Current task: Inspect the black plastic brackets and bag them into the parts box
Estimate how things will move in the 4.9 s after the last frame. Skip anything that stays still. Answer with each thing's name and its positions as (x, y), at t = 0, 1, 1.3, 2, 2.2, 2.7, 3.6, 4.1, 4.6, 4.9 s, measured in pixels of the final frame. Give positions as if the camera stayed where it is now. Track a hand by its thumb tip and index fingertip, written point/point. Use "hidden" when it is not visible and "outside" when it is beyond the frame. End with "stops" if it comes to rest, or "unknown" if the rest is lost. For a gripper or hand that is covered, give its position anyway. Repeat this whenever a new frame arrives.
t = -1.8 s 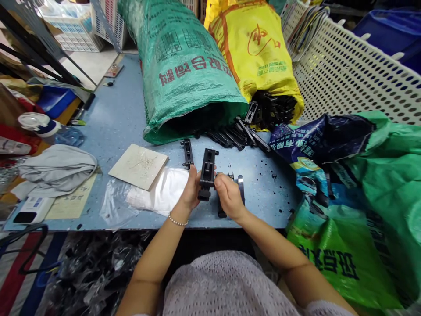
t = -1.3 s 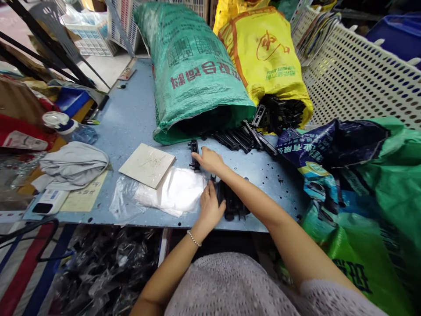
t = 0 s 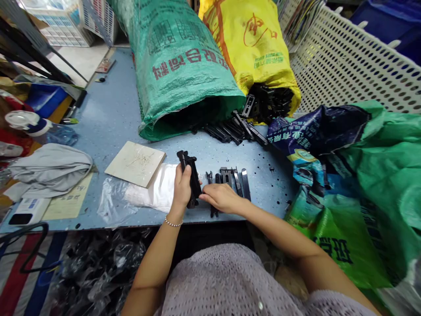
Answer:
black plastic bracket: (190, 178) (212, 186) (212, 186) (212, 186) (212, 186) (212, 186) (212, 186) (211, 194) (210, 181) (196, 182)
black plastic bracket: hidden (204, 171) (191, 180) (206, 216) (210, 201) (188, 172) (124, 267) hidden hidden hidden
small clear plastic bag: hidden hidden hidden hidden hidden (175, 198) (122, 261) hidden hidden hidden
left hand: (188, 166)/(190, 166) (211, 171)/(208, 169) (196, 169)/(196, 167) (207, 199)/(216, 211) (197, 195)/(199, 197) (175, 192)/(173, 190) (120, 282)/(127, 269) (106, 256)/(96, 267) (182, 187)/(182, 189) (177, 189)/(176, 189)
right hand: (200, 195)/(206, 198) (211, 153)/(215, 163) (199, 190)/(204, 193) (230, 205)/(217, 198) (226, 201)/(219, 192) (189, 183)/(186, 188) (188, 230)/(185, 223) (213, 202)/(217, 186) (214, 192)/(212, 182) (198, 191)/(193, 188)

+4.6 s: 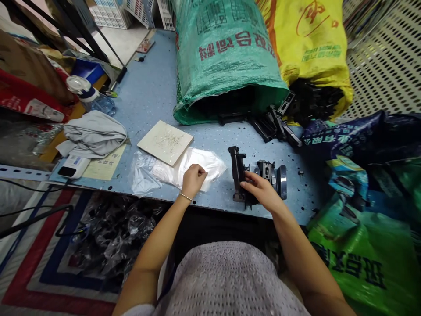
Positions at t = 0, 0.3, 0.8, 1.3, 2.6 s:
black plastic bracket: (237, 171) (225, 168) (214, 169) (208, 187) hidden
black plastic bracket: hidden (254, 178) (254, 178) (254, 178) (241, 188)
small clear plastic bag: (205, 167) (202, 170) (194, 170) (195, 170) hidden
left hand: (206, 173)/(205, 174) (201, 173)/(200, 173) (186, 170)/(182, 170) (185, 174)/(189, 163) unknown
right hand: (240, 183)/(237, 173) (226, 177)/(220, 174) (217, 177)/(213, 178) (216, 191)/(208, 180) (254, 180)/(238, 176)

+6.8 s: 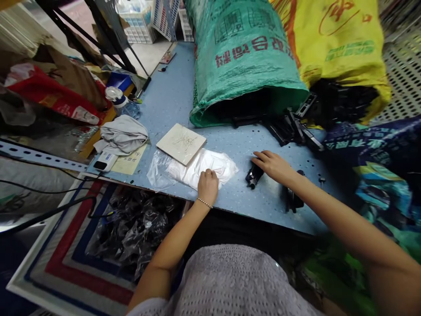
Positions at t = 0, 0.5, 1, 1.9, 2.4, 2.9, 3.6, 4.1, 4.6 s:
black plastic bracket: (255, 173) (215, 164) (223, 183) hidden hidden hidden hidden hidden hidden
black plastic bracket: (294, 199) (294, 199) (294, 199) (295, 189) (263, 179) (216, 162) (209, 177) (166, 213) hidden
small clear plastic bag: (217, 167) (206, 175) (204, 172) hidden hidden hidden hidden hidden hidden
small clear plastic bag: hidden hidden hidden hidden (211, 172) (208, 176) (207, 171) (172, 211) hidden
left hand: (218, 177)/(219, 176) (207, 171)/(202, 172) (193, 173)/(197, 161) (128, 224)/(119, 230) (204, 185)/(204, 183) (207, 173)/(206, 173) (206, 199)/(216, 184) (167, 220)/(165, 201) (125, 218)/(114, 224)
right hand: (262, 162)/(253, 160) (221, 170)/(215, 172) (227, 186)/(223, 182) (313, 176)/(289, 164) (278, 189)/(274, 179) (221, 173)/(215, 174) (217, 186)/(212, 183) (200, 218)/(192, 210) (233, 183)/(230, 180)

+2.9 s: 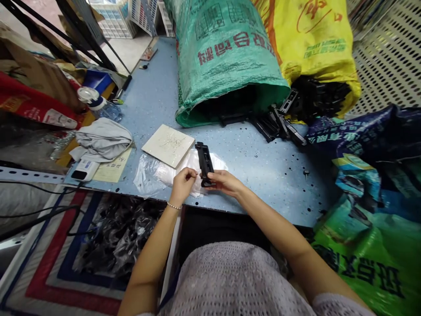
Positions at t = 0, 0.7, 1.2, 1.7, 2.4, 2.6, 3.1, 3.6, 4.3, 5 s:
black plastic bracket: (205, 164) (199, 180) (155, 222) hidden hidden hidden hidden hidden hidden hidden
black plastic bracket: hidden hidden hidden hidden (228, 151) (238, 159) (238, 157) (264, 187) stops
black plastic bracket: hidden hidden hidden hidden hidden hidden hidden (248, 136) (232, 158) (242, 187)
small clear plastic bag: (198, 178) (196, 174) (161, 220) hidden hidden hidden hidden hidden hidden hidden
left hand: (196, 176)/(195, 176) (197, 203)/(205, 187) (155, 230)/(152, 210) (112, 230)/(100, 238) (223, 151)/(221, 142) (236, 161)/(229, 148) (236, 159)/(229, 148) (241, 156)/(228, 143) (234, 154)/(234, 151) (239, 150)/(240, 148)
right hand: (210, 176)/(204, 176) (207, 189)/(203, 185) (190, 224)/(182, 217) (223, 183)/(219, 181) (230, 150)/(224, 161) (244, 149)/(240, 157) (240, 172)/(241, 186) (251, 155)/(250, 156) (236, 172)/(238, 176) (251, 153)/(244, 166)

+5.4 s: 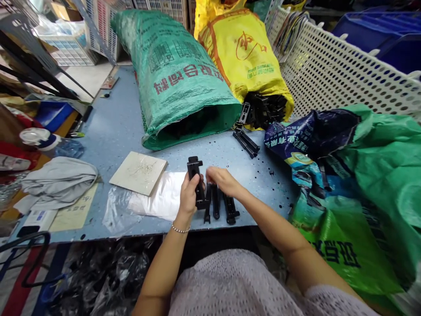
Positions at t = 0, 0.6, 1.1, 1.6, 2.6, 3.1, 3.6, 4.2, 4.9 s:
black plastic bracket: (196, 183) (198, 196) (211, 203) stops
black plastic bracket: hidden hidden (204, 172) (198, 189) (194, 192) (197, 202) (199, 202) (197, 197) (197, 197)
black plastic bracket: hidden hidden hidden hidden hidden (244, 114) (228, 134) (195, 174) (185, 193)
left hand: (198, 174)/(200, 174) (199, 190)/(195, 182) (208, 175)/(199, 161) (200, 177)/(200, 167) (194, 182)/(202, 177) (199, 195)/(188, 184) (199, 193)/(192, 180) (196, 170)/(194, 159) (182, 184)/(185, 181)
right hand: (205, 171)/(206, 184) (236, 149)/(234, 148) (218, 169)/(218, 174) (207, 174)/(209, 172) (209, 176)/(209, 172) (235, 131)/(237, 130) unknown

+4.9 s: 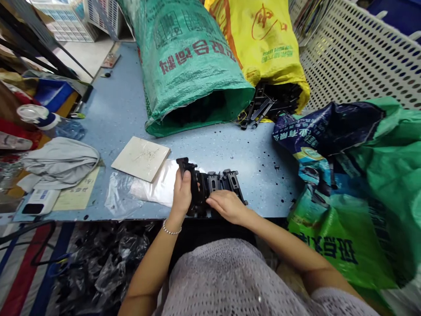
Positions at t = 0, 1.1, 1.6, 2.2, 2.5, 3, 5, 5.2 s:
black plastic bracket: (189, 182) (199, 177) (173, 184) (176, 199) (148, 215) hidden hidden hidden
black plastic bracket: hidden hidden hidden hidden hidden hidden (222, 187) (213, 172)
small clear plastic bag: hidden (182, 188) (175, 197) (171, 193) (149, 208) hidden hidden hidden
left hand: (186, 173)/(189, 170) (181, 196)/(179, 196) (171, 192)/(170, 192) (165, 204)/(170, 187) (159, 247)/(164, 228) (87, 250)/(84, 258) unknown
right hand: (209, 202)/(211, 203) (207, 191)/(203, 187) (187, 195)/(183, 193) (187, 198)/(183, 209) (185, 225)/(173, 212) (211, 169)/(203, 171) (225, 174)/(210, 175) (220, 160)/(209, 159)

